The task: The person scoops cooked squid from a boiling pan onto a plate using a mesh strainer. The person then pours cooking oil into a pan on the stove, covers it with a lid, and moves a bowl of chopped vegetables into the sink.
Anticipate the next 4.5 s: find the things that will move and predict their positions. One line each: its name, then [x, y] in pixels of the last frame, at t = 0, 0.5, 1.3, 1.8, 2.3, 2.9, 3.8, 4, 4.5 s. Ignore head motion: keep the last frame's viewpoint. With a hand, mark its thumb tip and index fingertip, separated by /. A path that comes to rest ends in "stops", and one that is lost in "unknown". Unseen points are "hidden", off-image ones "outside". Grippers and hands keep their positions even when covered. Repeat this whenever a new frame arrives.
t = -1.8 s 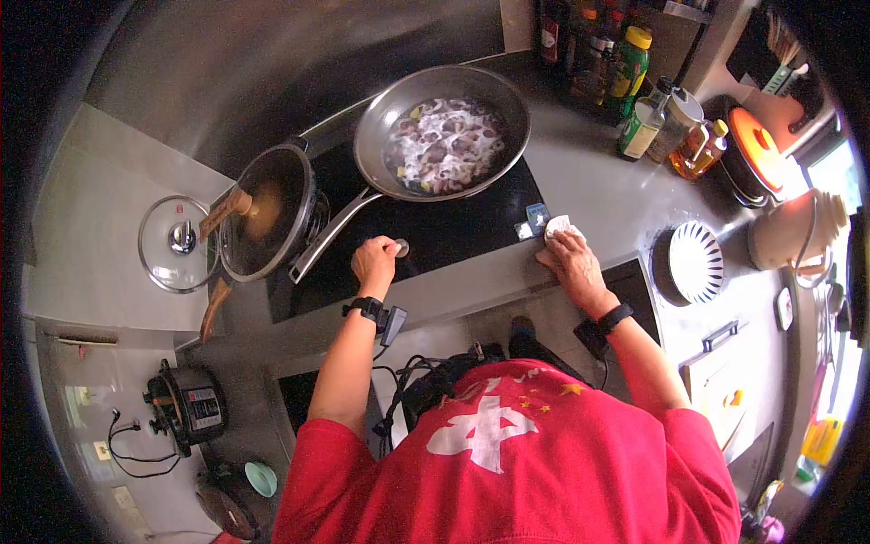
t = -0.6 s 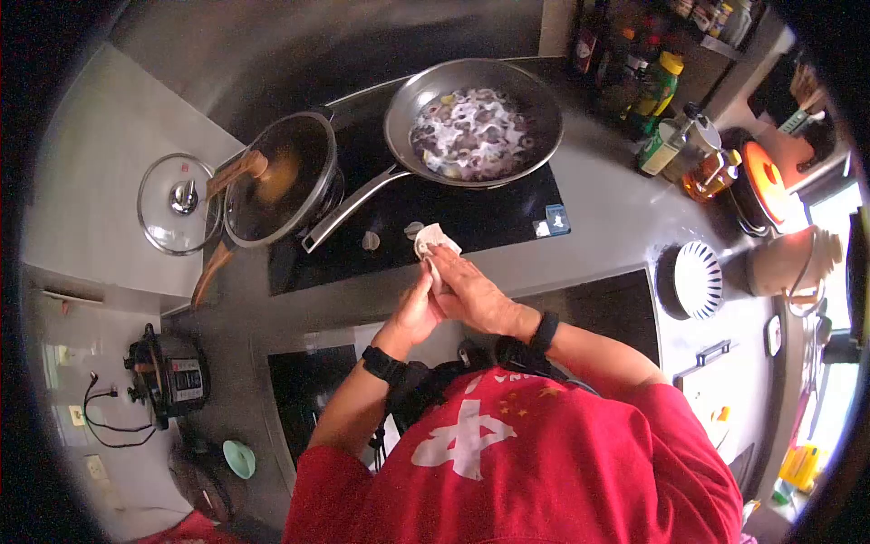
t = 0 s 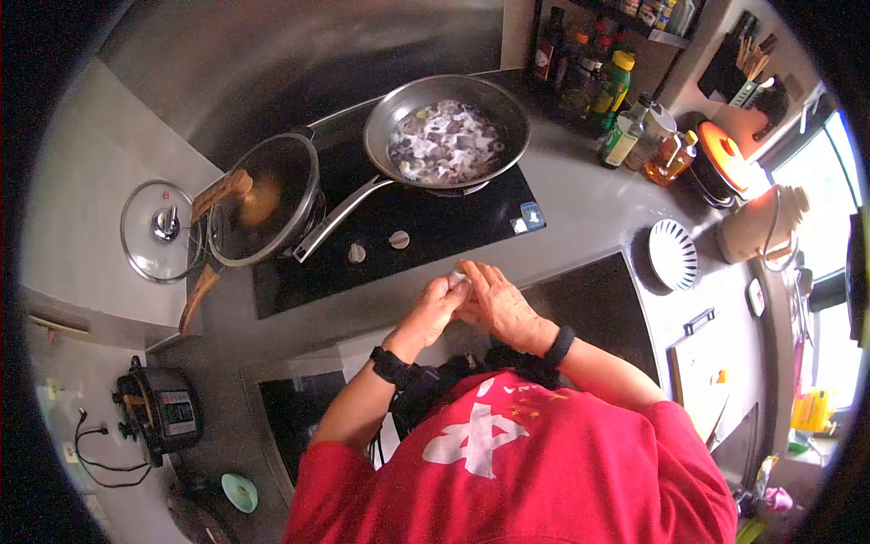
light-colored dishcloth: [457, 280] [481, 302] [645, 403] [696, 411] [679, 411] [686, 513] [758, 408] [749, 397] [715, 454]
left hand: [466, 280]/[474, 281] [493, 324]/[493, 320] [644, 417]/[653, 406] [679, 419]/[685, 406] [688, 360]/[696, 340] [687, 359]/[696, 339] [680, 372]/[693, 352] [677, 365]/[682, 350] [676, 368]/[679, 341]
right hand: [463, 305]/[464, 260] [482, 330]/[488, 291] [658, 430]/[670, 415] [710, 424]/[708, 420] [689, 432]/[693, 421] [689, 518]/[698, 510] [760, 425]/[765, 412] [749, 412]/[752, 401] [725, 460]/[722, 457]

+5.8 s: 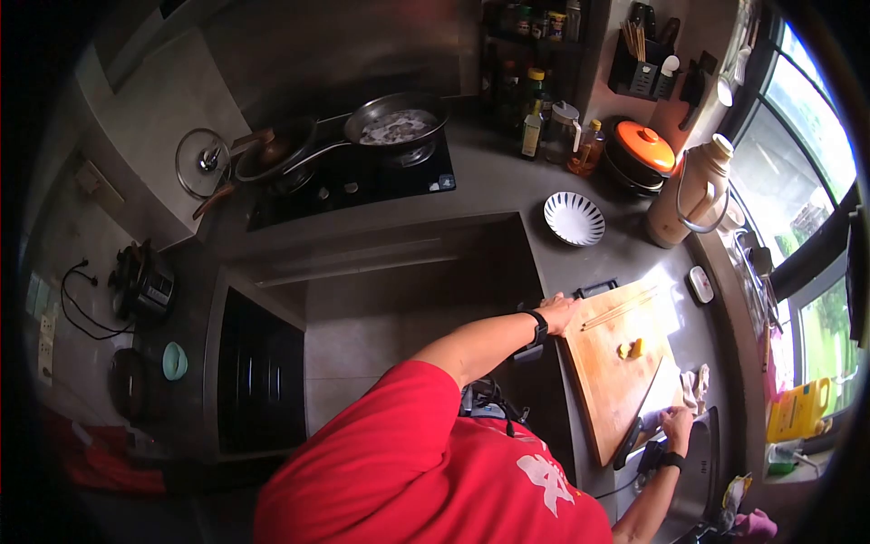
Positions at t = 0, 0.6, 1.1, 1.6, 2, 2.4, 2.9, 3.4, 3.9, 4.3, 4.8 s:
long-handled mesh strainer: hidden hidden hidden hidden hidden hidden hidden [840, 389] [546, 214] [431, 186] [451, 159]
left hand: [563, 333]/[578, 298] [569, 329]/[576, 305] [554, 332]/[581, 305] [566, 308]/[566, 306] [564, 330]/[579, 307] [554, 334]/[580, 298] [559, 337]/[586, 305] [565, 330]/[585, 309] [468, 292]/[481, 279] [358, 290]/[369, 279] [335, 273]/[339, 265]
right hand: [662, 413]/[668, 412] [664, 415]/[668, 414] [685, 444]/[692, 436] unknown

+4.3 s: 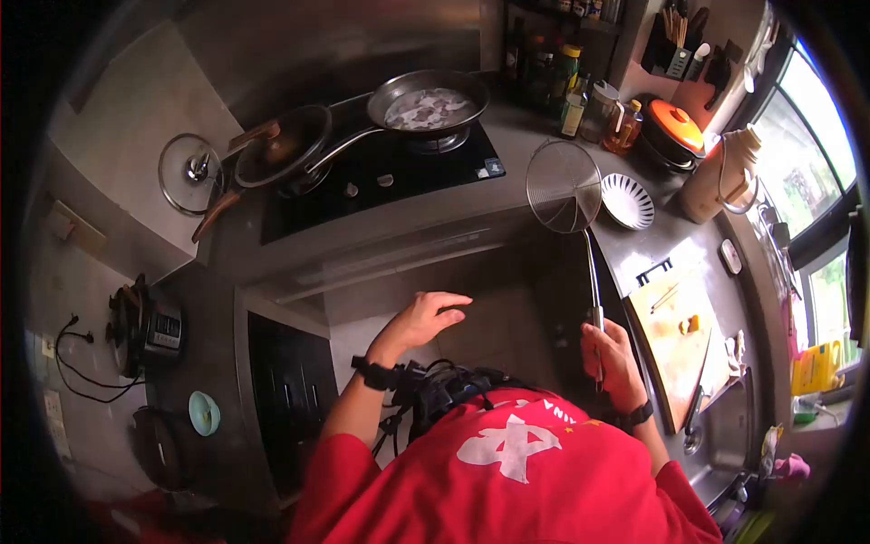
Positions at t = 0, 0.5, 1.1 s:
long-handled mesh strainer: [565, 190] [545, 149] [534, 116]
left hand: [464, 316]/[471, 299] [412, 294]/[411, 281] [410, 225]/[403, 203]
right hand: [589, 323]/[593, 336] [565, 250]/[571, 259] [557, 196]/[556, 207]

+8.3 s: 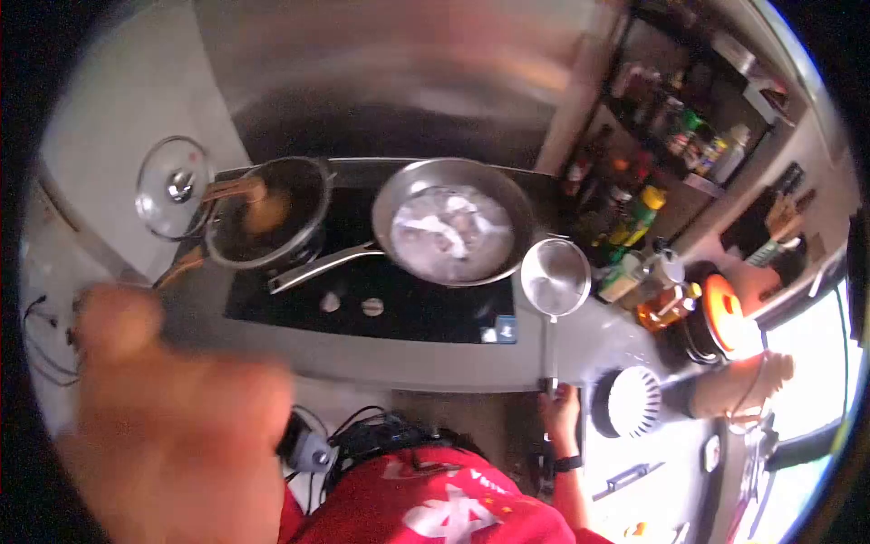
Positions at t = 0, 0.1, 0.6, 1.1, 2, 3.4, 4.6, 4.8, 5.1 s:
long-handled mesh strainer: [555, 279] [556, 279] [553, 281] [567, 285] [432, 239] [470, 214] [450, 213] [450, 206] [480, 192]
left hand: [145, 532]/[143, 414] [283, 371]/[285, 277] [379, 308]/[377, 306] [368, 334]/[370, 299] [342, 390]/[345, 332] stops
right hand: [545, 392]/[562, 382] [542, 392]/[552, 386] [542, 393]/[539, 403] [553, 398]/[549, 412] [531, 376]/[544, 366] [524, 329]/[535, 346] [530, 348]/[540, 347] [530, 343]/[543, 338] [543, 318]/[557, 312]

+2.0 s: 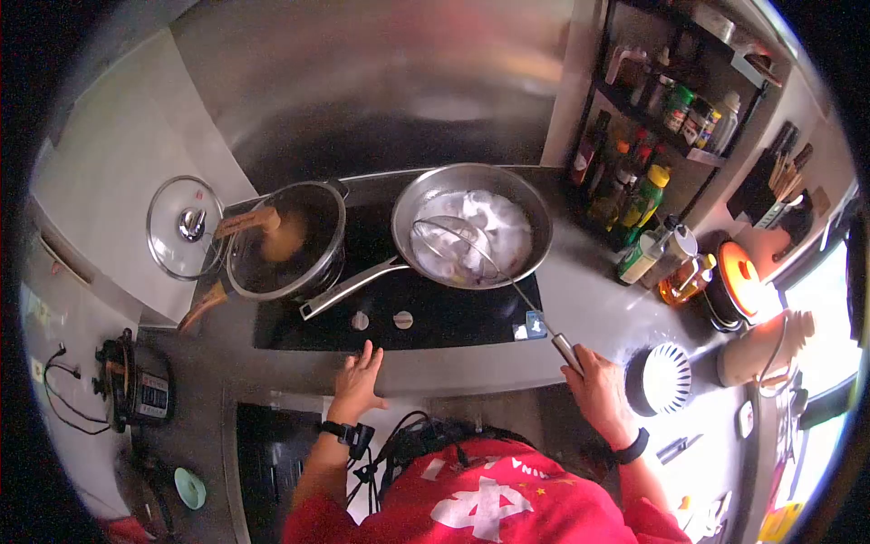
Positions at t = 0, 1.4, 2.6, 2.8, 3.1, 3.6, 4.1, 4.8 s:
long-handled mesh strainer: [457, 248] [489, 218] [471, 220] [469, 213] [495, 195] [475, 196] [453, 234] [462, 243]
right hand: [568, 367]/[579, 356] [556, 322]/[568, 337] [565, 340]/[574, 338] [564, 336]/[575, 329] [573, 310]/[585, 302] [553, 294]/[563, 291] [568, 326]/[575, 313] [577, 339]/[586, 330]

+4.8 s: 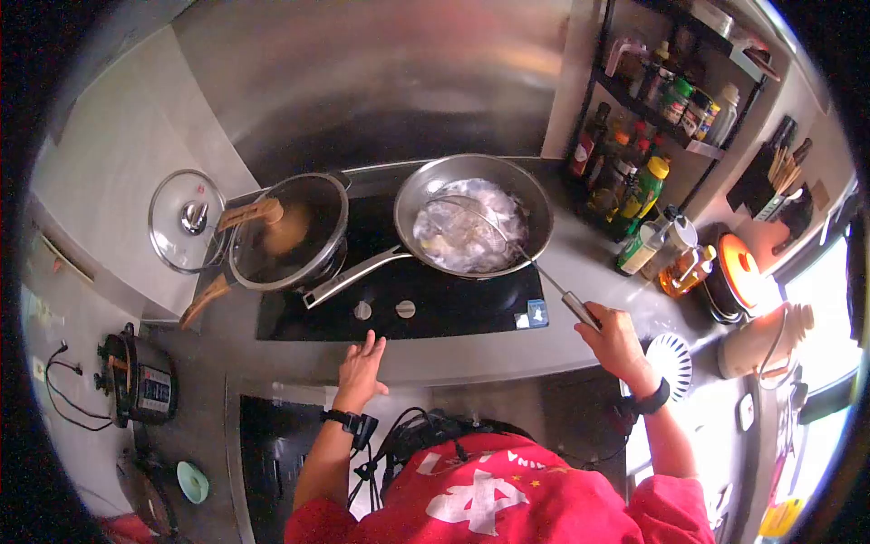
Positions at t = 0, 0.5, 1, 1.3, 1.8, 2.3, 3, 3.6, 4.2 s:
long-handled mesh strainer: [465, 230] [498, 178] [499, 199] [462, 226] [477, 213] [495, 194] [484, 197] [508, 182] [498, 209]
right hand: [579, 325]/[588, 317] [580, 279]/[590, 271] [569, 296]/[580, 308] [550, 312]/[558, 332] [567, 319]/[555, 329] [578, 325]/[568, 330] [568, 321]/[575, 330] [576, 298]/[588, 293] [566, 316]/[577, 319]

